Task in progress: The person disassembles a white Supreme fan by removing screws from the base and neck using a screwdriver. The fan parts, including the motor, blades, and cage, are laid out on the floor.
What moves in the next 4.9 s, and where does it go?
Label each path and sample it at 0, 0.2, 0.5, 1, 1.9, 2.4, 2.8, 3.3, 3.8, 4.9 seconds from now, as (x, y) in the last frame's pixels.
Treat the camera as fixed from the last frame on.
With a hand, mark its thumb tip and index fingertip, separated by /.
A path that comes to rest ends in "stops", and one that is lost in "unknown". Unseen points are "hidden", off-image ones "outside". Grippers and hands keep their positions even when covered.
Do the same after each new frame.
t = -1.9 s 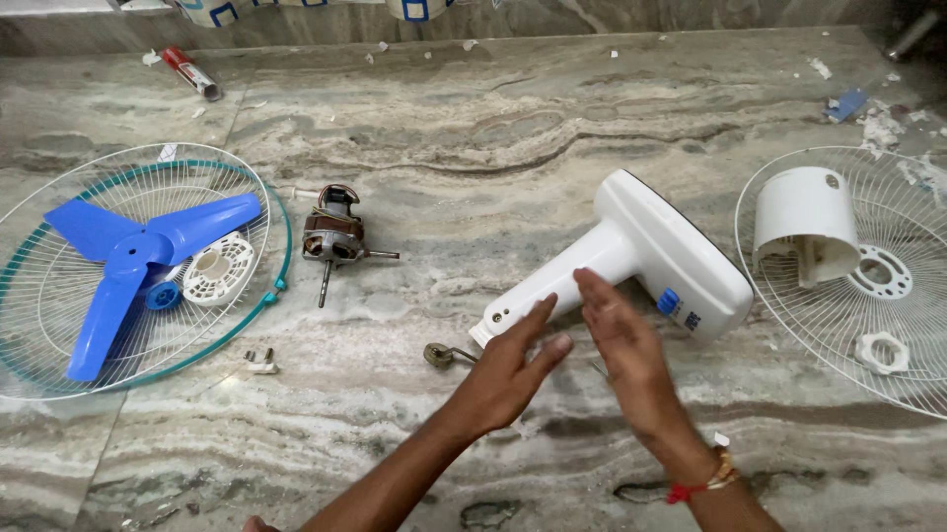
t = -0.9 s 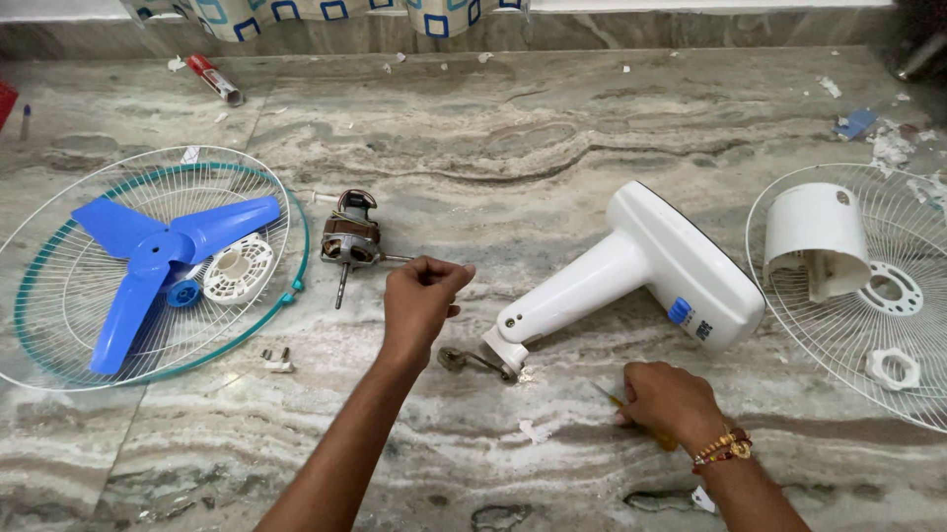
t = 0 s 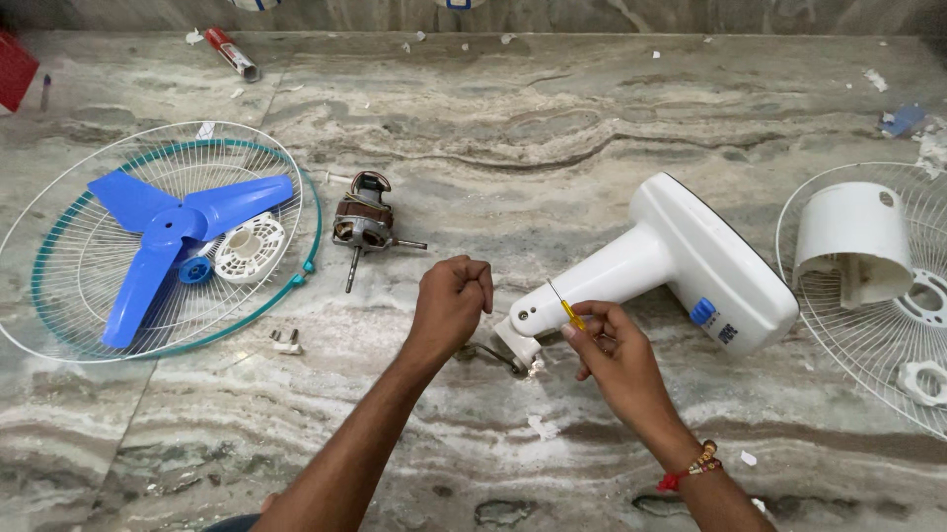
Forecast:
white fan base with neck: (663, 256) (663, 256) (663, 256) (663, 256) (662, 256) (663, 256) (661, 257) (674, 267) (683, 274) (679, 275)
yellow screwdriver: (573, 313) (572, 314) (581, 324) (578, 324) (591, 319) (628, 302) (631, 299) (603, 329) (563, 346) (544, 331)
left hand: (467, 295)/(483, 306) (473, 297)/(497, 304) (506, 286)/(492, 277) (478, 286)/(466, 304) (519, 372)/(510, 308) (530, 378)/(522, 295) (532, 383)/(520, 297) (528, 384)/(528, 300) (521, 381)/(530, 298) (515, 377)/(525, 294)
right hand: (567, 332)/(571, 313) (568, 332)/(575, 315) (569, 331)/(569, 310) (569, 333)/(567, 310) (584, 320)/(590, 311) (625, 299)/(623, 292) (629, 294)/(625, 287) (587, 326)/(600, 315) (557, 361)/(563, 337) (546, 358)/(547, 318)

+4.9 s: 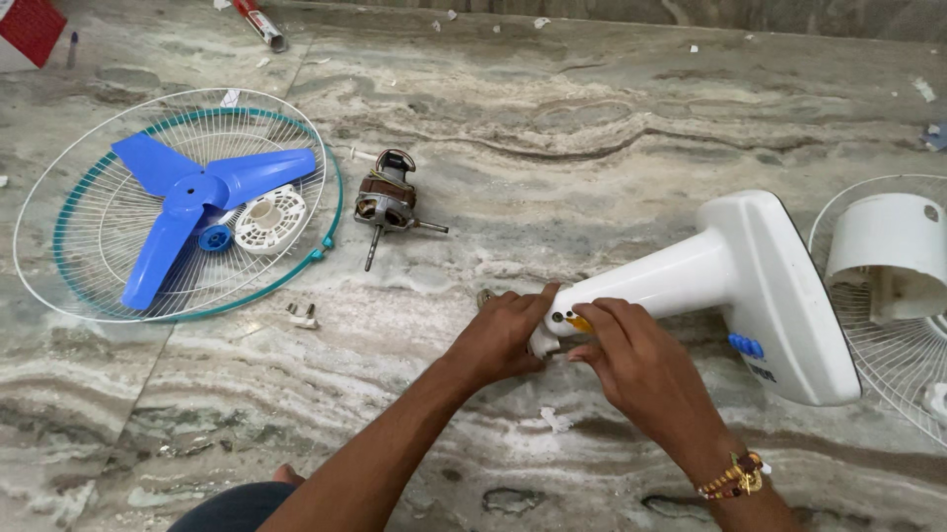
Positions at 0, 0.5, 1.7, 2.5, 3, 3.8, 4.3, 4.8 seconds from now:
yellow screwdriver: (580, 324) (582, 327) (606, 334) (592, 330) (579, 338) (565, 340) (594, 337) (631, 296)
right hand: (577, 351)/(580, 310) (587, 351)/(590, 320) (584, 330)/(628, 348) (593, 348)/(606, 324) (585, 362)/(588, 332) (559, 356)/(580, 346) (593, 348)/(612, 333) (664, 317)/(660, 310)

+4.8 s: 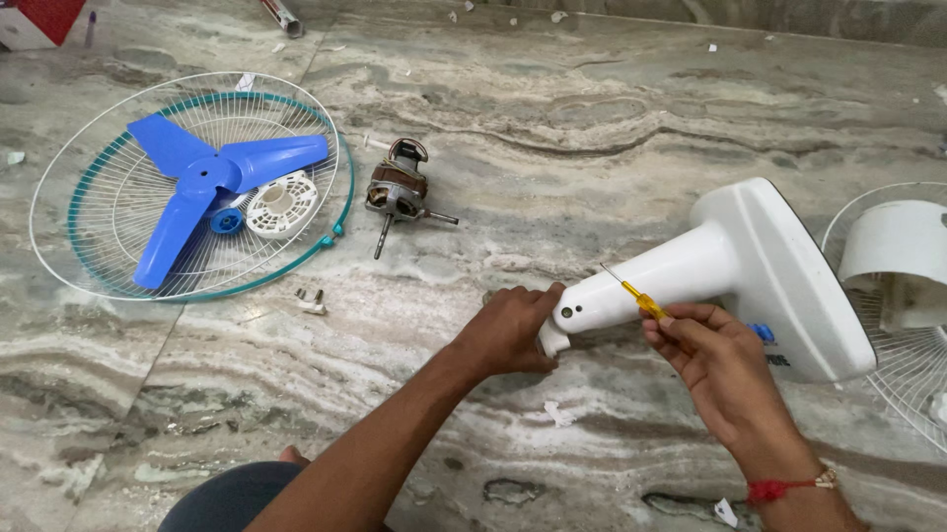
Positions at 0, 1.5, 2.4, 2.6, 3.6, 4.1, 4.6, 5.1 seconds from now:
white fan base with neck: (722, 266) (748, 259) (752, 270) (746, 267) (748, 272) stops
yellow screwdriver: (639, 297) (625, 335) (616, 338) (617, 333) (625, 347) (618, 337) (603, 335) (591, 333)
left hand: (549, 364)/(561, 286) (564, 359)/(579, 278) (570, 355)/(580, 279) (568, 358)/(580, 275) (562, 358)/(581, 279) (564, 357)/(582, 278) (558, 356)/(579, 279) (562, 355)/(576, 283)
right hand: (672, 319)/(667, 312) (621, 349)/(638, 339) (607, 352)/(630, 332) (610, 354)/(628, 332) (613, 347)/(635, 348) (615, 354)/(629, 336) (610, 357)/(618, 339) (598, 352)/(603, 333)

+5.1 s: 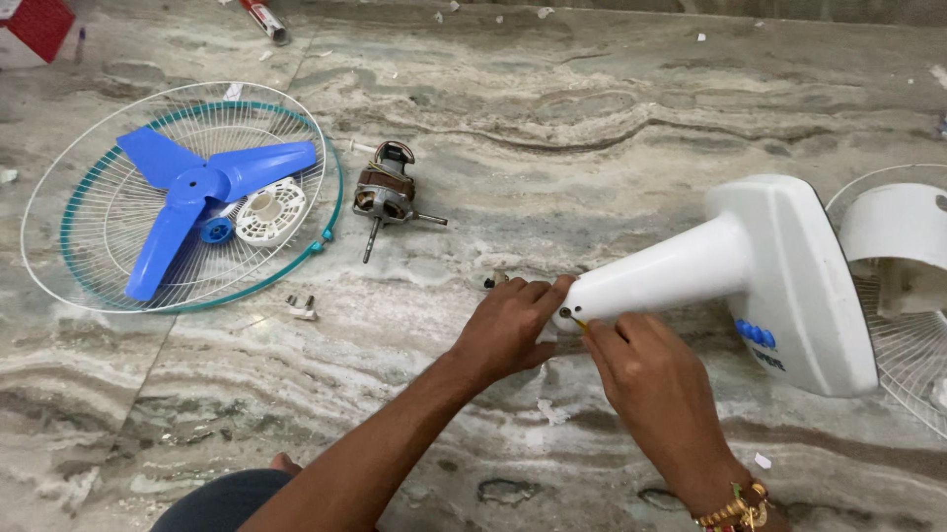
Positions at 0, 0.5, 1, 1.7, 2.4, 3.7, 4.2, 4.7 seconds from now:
white fan base with neck: (735, 262) (730, 254) stops
yellow screwdriver: (582, 325) (603, 340) (622, 329) (607, 329) (585, 325) (609, 333) (589, 322) (581, 327)
right hand: (589, 345)/(593, 325) (585, 330)/(603, 344) (605, 322)/(619, 331) (599, 338)/(608, 318) (593, 345)/(596, 327) (602, 340)/(612, 320) (600, 342)/(599, 318) (585, 342)/(593, 329)

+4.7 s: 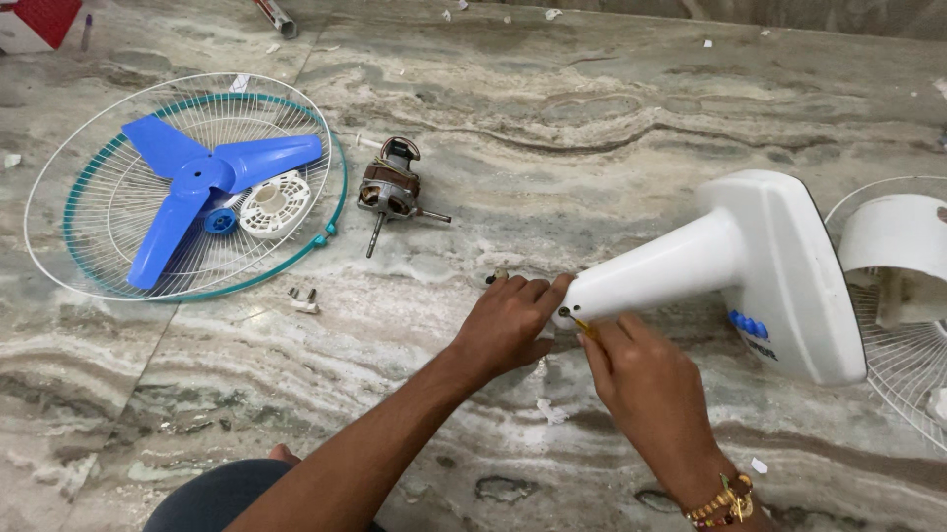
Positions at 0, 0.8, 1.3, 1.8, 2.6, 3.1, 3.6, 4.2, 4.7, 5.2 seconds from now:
yellow screwdriver: (583, 327) (578, 336) (618, 339) (607, 343) (598, 337) (599, 347) (608, 341) (594, 333) (580, 324) (589, 331)
right hand: (586, 342)/(594, 329) (569, 343)/(593, 368) (608, 342)/(624, 334) (600, 351)/(605, 328) (598, 351)/(595, 327) (577, 338)/(597, 346) (594, 339)/(603, 326) (596, 348)/(597, 326) (597, 355)/(590, 329) (588, 345)/(598, 335)

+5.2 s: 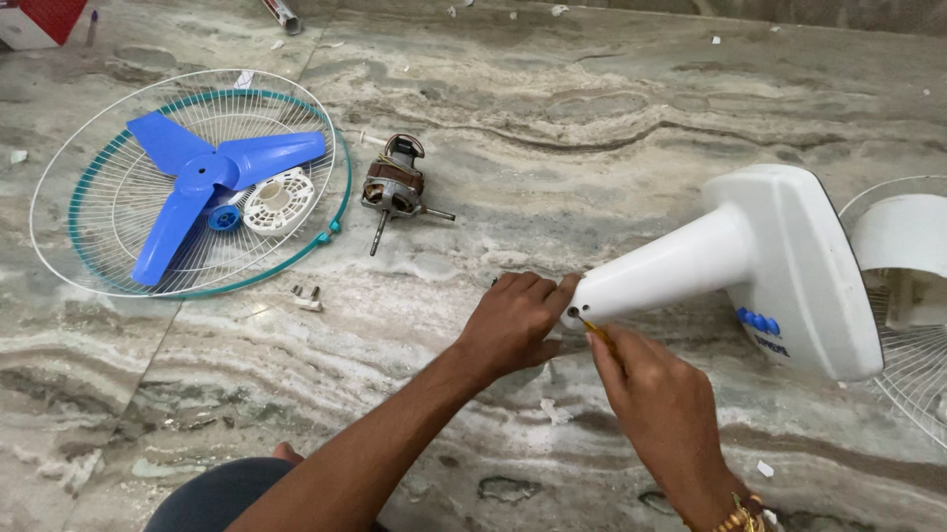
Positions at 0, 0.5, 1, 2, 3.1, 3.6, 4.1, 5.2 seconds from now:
yellow screwdriver: (598, 331) (620, 339) (617, 340) (615, 337) (596, 326) (610, 337) (600, 325) (610, 334)
right hand: (597, 346)/(608, 336) (609, 334)/(614, 333) (605, 343)/(613, 330) (600, 333)/(611, 340) (602, 344)/(607, 328) (597, 339)/(607, 329) (615, 323)/(614, 337) (603, 341)/(610, 324)

